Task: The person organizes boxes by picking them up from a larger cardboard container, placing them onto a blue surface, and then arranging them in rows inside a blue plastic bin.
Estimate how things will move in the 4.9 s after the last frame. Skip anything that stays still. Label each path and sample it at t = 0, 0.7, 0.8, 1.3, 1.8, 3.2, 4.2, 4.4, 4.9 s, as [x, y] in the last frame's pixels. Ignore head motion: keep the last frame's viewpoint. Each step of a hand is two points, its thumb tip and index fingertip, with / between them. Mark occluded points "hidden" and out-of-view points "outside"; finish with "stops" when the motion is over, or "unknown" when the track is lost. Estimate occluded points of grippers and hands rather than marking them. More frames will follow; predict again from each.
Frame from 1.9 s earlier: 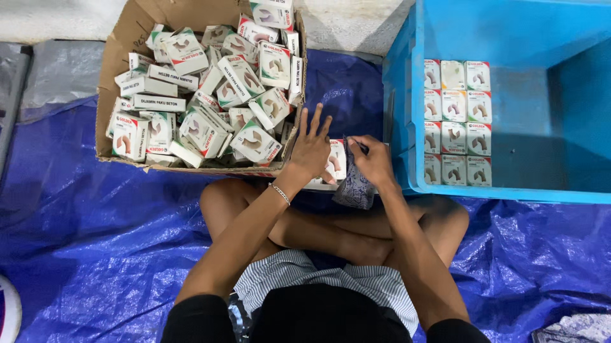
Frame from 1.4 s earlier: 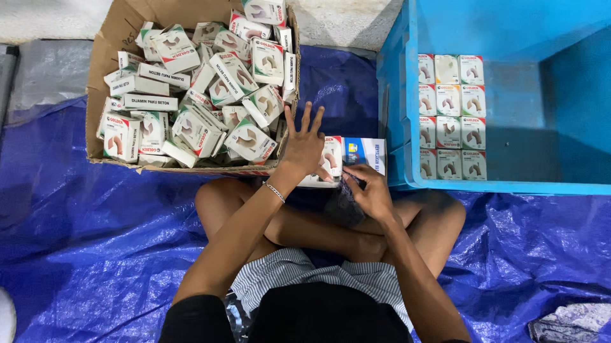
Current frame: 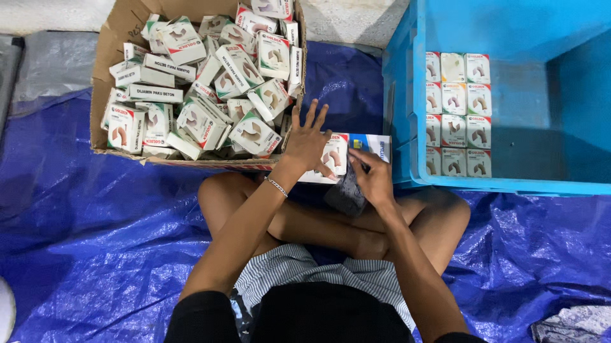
blue-grey patterned cloth: [347, 190] [353, 177] [351, 178] [351, 186] [352, 197] [351, 183] [351, 182] [348, 183] [348, 186]
right hand: [352, 155]/[349, 146] [347, 141]/[350, 135] [346, 142]/[351, 135] [345, 156]/[348, 151] [344, 176]/[347, 170] [355, 152]/[358, 148] [346, 143]/[347, 141] [346, 147]/[348, 144] [347, 152]/[348, 150]

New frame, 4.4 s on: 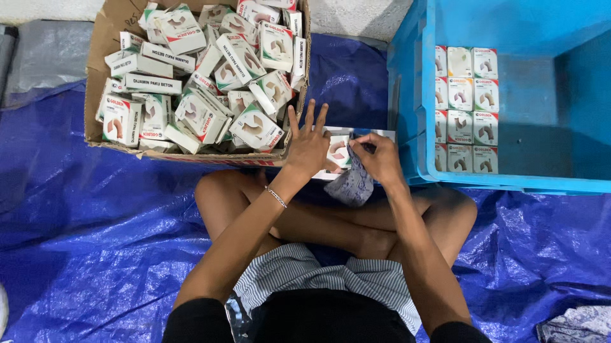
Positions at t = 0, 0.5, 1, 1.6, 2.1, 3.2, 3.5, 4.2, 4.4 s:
left hand: [339, 168]/[327, 136] [336, 171]/[327, 134] [336, 169]/[327, 135] [350, 152]/[319, 145] [334, 178]/[326, 132] [328, 177]/[330, 130] stops
right hand: [351, 142]/[353, 140] [351, 148]/[353, 145] [350, 150]/[354, 148] [359, 160]/[362, 158] [359, 143]/[363, 140] [344, 162]/[348, 160] [345, 151]/[349, 150] [349, 160]/[349, 155] [349, 142]/[350, 136]

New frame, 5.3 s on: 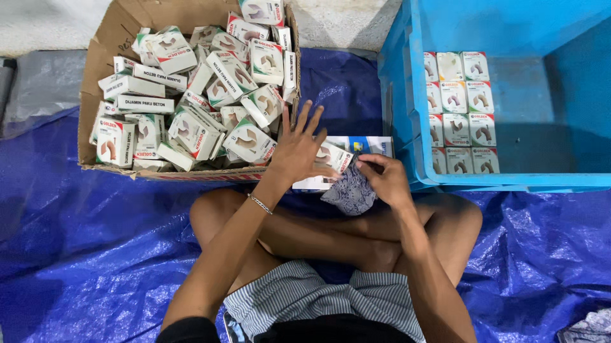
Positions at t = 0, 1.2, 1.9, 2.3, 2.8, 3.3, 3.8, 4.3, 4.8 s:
blue-grey patterned cloth: [350, 191] [350, 193] [374, 171] [350, 160] [344, 159] [344, 152] [361, 169] [344, 161] [349, 162]
left hand: [339, 178]/[323, 132] [332, 172]/[322, 155] [340, 184]/[324, 147] [340, 186]/[329, 148] [331, 185]/[317, 163] [340, 186]/[323, 154] [340, 188]/[323, 153] [331, 182]/[321, 158] [336, 182]/[321, 152]
right hand: [358, 163]/[358, 155] [360, 171]/[362, 161] [387, 139]/[387, 128] [347, 150]/[346, 141] [333, 168]/[335, 156] [338, 167]/[334, 157] [357, 167]/[359, 157] [332, 181]/[332, 170] [338, 163]/[341, 150]

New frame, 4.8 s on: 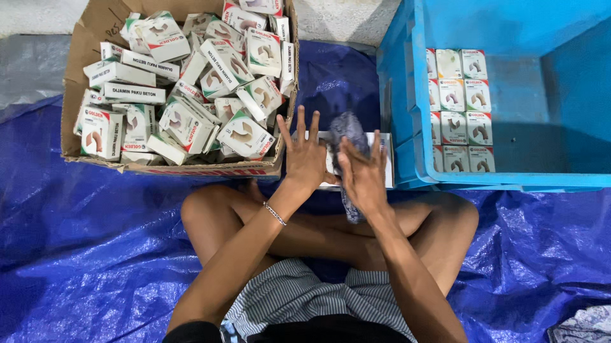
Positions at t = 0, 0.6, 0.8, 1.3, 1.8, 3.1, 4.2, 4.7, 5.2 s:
small white box with red and green corners: hidden [335, 157] [335, 157] [335, 155] hidden hidden [345, 149] [343, 154] [344, 146]
blue-grey patterned cloth: [347, 157] [353, 170] [344, 158] [354, 171] [344, 171] [340, 163] [358, 188] stops
left hand: [334, 178]/[319, 147] [336, 177]/[322, 146] [328, 175]/[320, 149] [339, 179]/[324, 145] [337, 178]/[324, 143] [328, 167]/[324, 145] [340, 165]/[331, 150] [330, 182]/[330, 152] [339, 158]/[333, 141]
right hand: [337, 158]/[339, 145] [353, 156]/[353, 146] [328, 158]/[329, 149] [352, 164]/[354, 151] [332, 181]/[336, 167] [322, 168]/[327, 153] [369, 159]/[366, 138] [373, 148]/[367, 155] [372, 144]/[375, 126]

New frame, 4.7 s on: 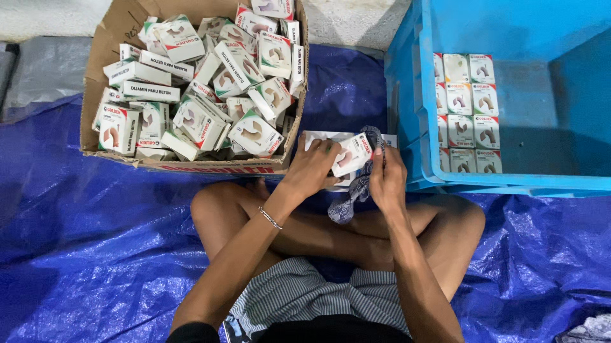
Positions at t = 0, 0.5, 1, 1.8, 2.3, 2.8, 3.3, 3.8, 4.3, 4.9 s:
small white box with red and green corners: [349, 154] [351, 146] [339, 150] [345, 147] [352, 144] [347, 149] [343, 149] [348, 150] [343, 153] [335, 141]
blue-grey patterned cloth: [360, 183] [364, 182] [350, 164] [362, 168] [361, 175] [356, 173] [353, 166] [353, 178] [351, 196] [354, 173]
left hand: [336, 182]/[336, 152] [345, 158]/[339, 141] [338, 161]/[333, 143] [344, 155]/[335, 141] [341, 162]/[337, 152] [348, 166]/[343, 146] [345, 156]/[338, 142] [343, 164]/[333, 148] [352, 159]/[336, 150] [343, 145]/[327, 145]
right hand: [379, 148]/[373, 155] [378, 144]/[381, 126] [343, 166]/[338, 149] [364, 150]/[365, 132] [380, 141]/[371, 130] [370, 146]/[364, 128] [360, 151]/[354, 134] [375, 150]/[363, 153] [367, 153]/[363, 166] [387, 119]/[380, 131]

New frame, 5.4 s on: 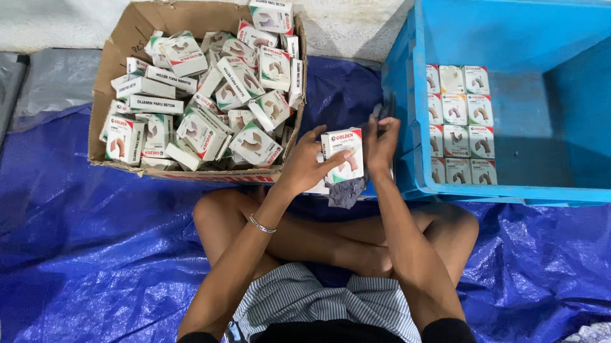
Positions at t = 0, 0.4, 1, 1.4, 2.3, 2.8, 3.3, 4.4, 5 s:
small white box with red and green corners: [343, 155] [348, 152] [340, 158] [338, 163] [344, 160] [352, 146] [346, 150] [349, 149] [348, 165]
blue-grey patterned cloth: [350, 186] [351, 167] [353, 139] [353, 139] [347, 134] [381, 151] [371, 123] [372, 139] [370, 143]
left hand: [349, 152]/[339, 149] [363, 145]/[354, 150] [352, 148]/[337, 161] [337, 165]/[322, 143] [342, 185]/[338, 140] [360, 186]/[347, 121] [358, 189]/[356, 114] [350, 184]/[351, 120] [354, 192]/[354, 132]
right hand: [373, 118]/[381, 124] [373, 110]/[357, 114] [353, 160]/[352, 148] [358, 178]/[354, 171] [344, 182]/[345, 179] [408, 150]/[397, 157] [370, 152]/[365, 173] [366, 181]/[359, 195] [350, 162]/[358, 151]

